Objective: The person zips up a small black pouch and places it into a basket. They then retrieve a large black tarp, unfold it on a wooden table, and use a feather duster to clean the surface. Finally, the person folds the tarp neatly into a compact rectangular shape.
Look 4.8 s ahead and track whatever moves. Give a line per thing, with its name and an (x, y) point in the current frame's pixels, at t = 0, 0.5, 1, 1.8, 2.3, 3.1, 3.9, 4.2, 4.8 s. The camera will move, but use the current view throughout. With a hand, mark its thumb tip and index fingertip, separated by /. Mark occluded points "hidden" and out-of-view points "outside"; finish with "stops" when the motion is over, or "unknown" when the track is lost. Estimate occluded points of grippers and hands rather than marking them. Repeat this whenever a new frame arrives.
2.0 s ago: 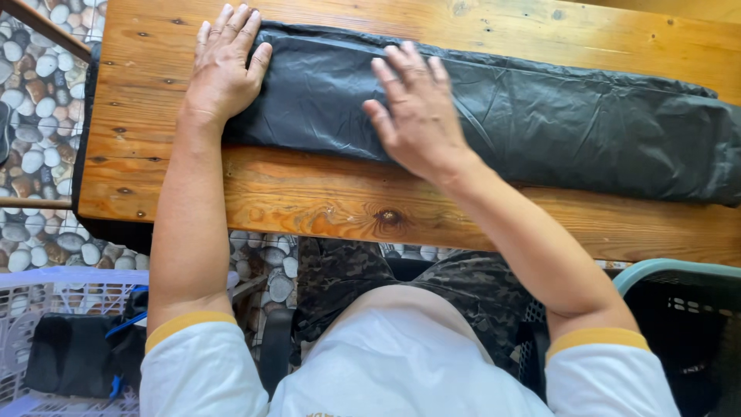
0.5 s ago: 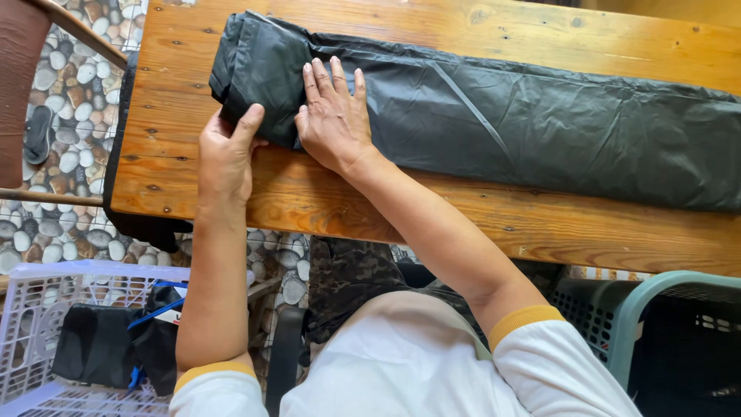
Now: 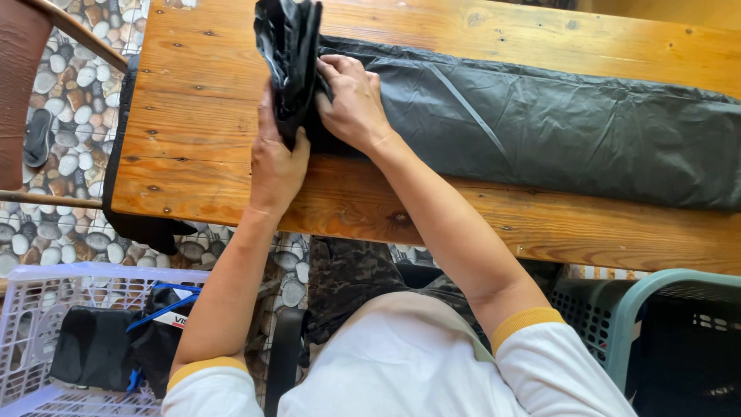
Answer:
black folded tarp: (498, 122) (523, 126) (526, 126) (526, 123) (532, 126) (567, 126) stops
left hand: (298, 131)/(265, 80) (327, 157)/(337, 103) (357, 147)/(347, 107) (321, 133)/(298, 126) (345, 127)/(324, 100) (386, 143)/(389, 97) (370, 148)/(402, 115) (374, 147)/(404, 118) (433, 134)/(433, 94)
right hand: (318, 91)/(309, 61) (340, 66)/(346, 24) (351, 90)/(358, 55) (334, 97)/(345, 63) (348, 87)/(353, 54) (408, 65)/(390, 71) (449, 93)/(478, 39) (424, 112)/(436, 76) (452, 109)/(455, 73)

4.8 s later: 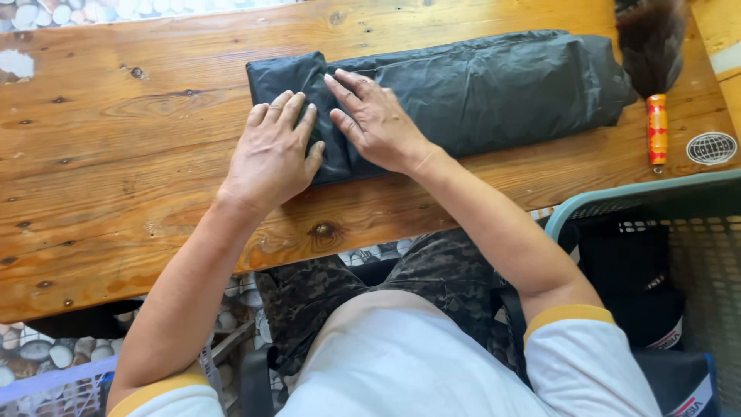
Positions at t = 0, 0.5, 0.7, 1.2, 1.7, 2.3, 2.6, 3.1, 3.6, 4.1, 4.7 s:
black folded tarp: (446, 102) (448, 100) (442, 109) (446, 111) (428, 111) (429, 109) (427, 110) (427, 110) (426, 111) (423, 110) (436, 108)
left hand: (323, 143)/(311, 106) (340, 137)/(326, 99) (329, 131)/(314, 104) (338, 118)/(335, 82) (333, 118)/(332, 82) (354, 122)/(327, 80) (354, 123)/(328, 79) (353, 120)/(328, 81) (352, 121)/(327, 81) (347, 113)/(325, 78) (314, 106)/(299, 65)
right hand: (332, 115)/(325, 79) (476, 72)/(481, 44) (467, 83)/(475, 57) (494, 69)/(495, 45) (428, 146)/(435, 96) (527, 108)/(535, 76) (624, 99)/(658, 79) (583, 136)/(568, 144) (537, 121)/(548, 129) (520, 112)/(517, 139) (345, 152)/(352, 115)

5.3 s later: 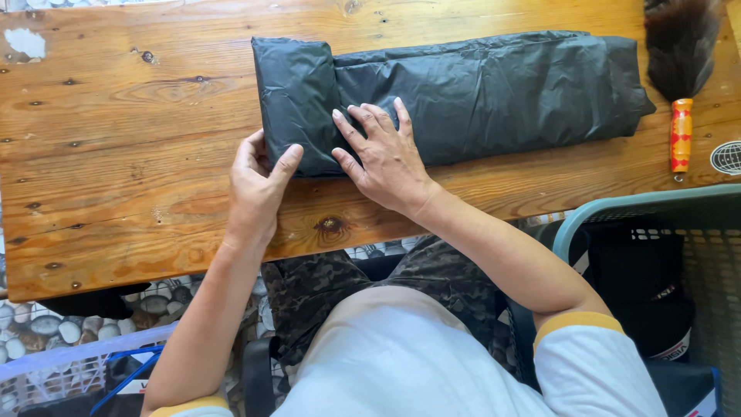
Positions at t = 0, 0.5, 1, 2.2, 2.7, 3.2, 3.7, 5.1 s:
black folded tarp: (446, 102) (459, 98) (466, 100) (455, 100) (453, 102) (459, 102) (458, 101) (451, 101)
left hand: (299, 146)/(273, 124) (362, 166)/(360, 108) (382, 175)/(367, 119) (427, 104)/(418, 62) (428, 104)/(416, 60) (464, 125)/(450, 64) stops
right hand: (332, 153)/(333, 115) (382, 119)/(373, 101) (386, 131)/(377, 93) (429, 107)/(429, 66) (495, 71)/(504, 37) (497, 70)/(504, 37) (638, 36)/(591, 27) (547, 128)/(551, 140)

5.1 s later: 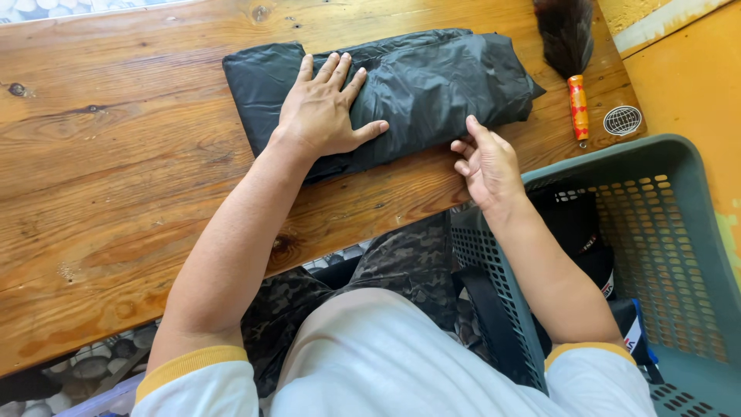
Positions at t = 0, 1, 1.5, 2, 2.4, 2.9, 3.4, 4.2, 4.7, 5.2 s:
black folded tarp: (376, 102) (350, 102) (343, 103) (335, 104) (335, 103) (333, 102) (332, 102) (329, 105) (325, 111) (324, 112)
left hand: (390, 126)/(365, 67) (386, 130)/(374, 68) (360, 122)/(341, 65) (326, 170)/(296, 107) (321, 163)/(300, 103) (340, 174)/(351, 136) (330, 170)/(343, 124) (328, 176)/(343, 143) (314, 173)/(328, 119) (316, 177)/(354, 131)
right hand: (469, 117)/(474, 128) (443, 134)/(432, 100) (414, 126)/(399, 90) (433, 137)/(382, 113) (429, 133)/(375, 119) (426, 136)/(439, 71) (425, 142)/(422, 91) (397, 11)/(404, 36) (370, 27)/(385, 37) (348, 60)/(372, 51)

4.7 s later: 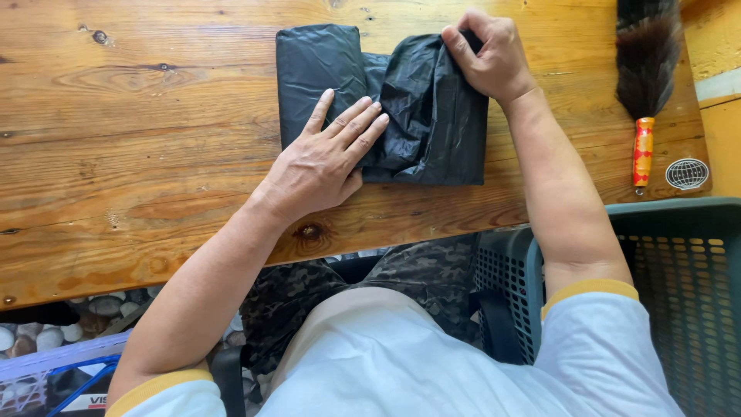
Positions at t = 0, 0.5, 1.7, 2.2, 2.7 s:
left hand: (359, 167)/(387, 116) (361, 172)/(410, 134) (362, 171)/(372, 115) (406, 165)/(392, 102) (408, 165)/(388, 103)
right hand: (444, 30)/(457, 43) (413, 59)/(439, 54) (379, 110)/(393, 63) (387, 109)/(395, 63) (427, 88)/(441, 40)

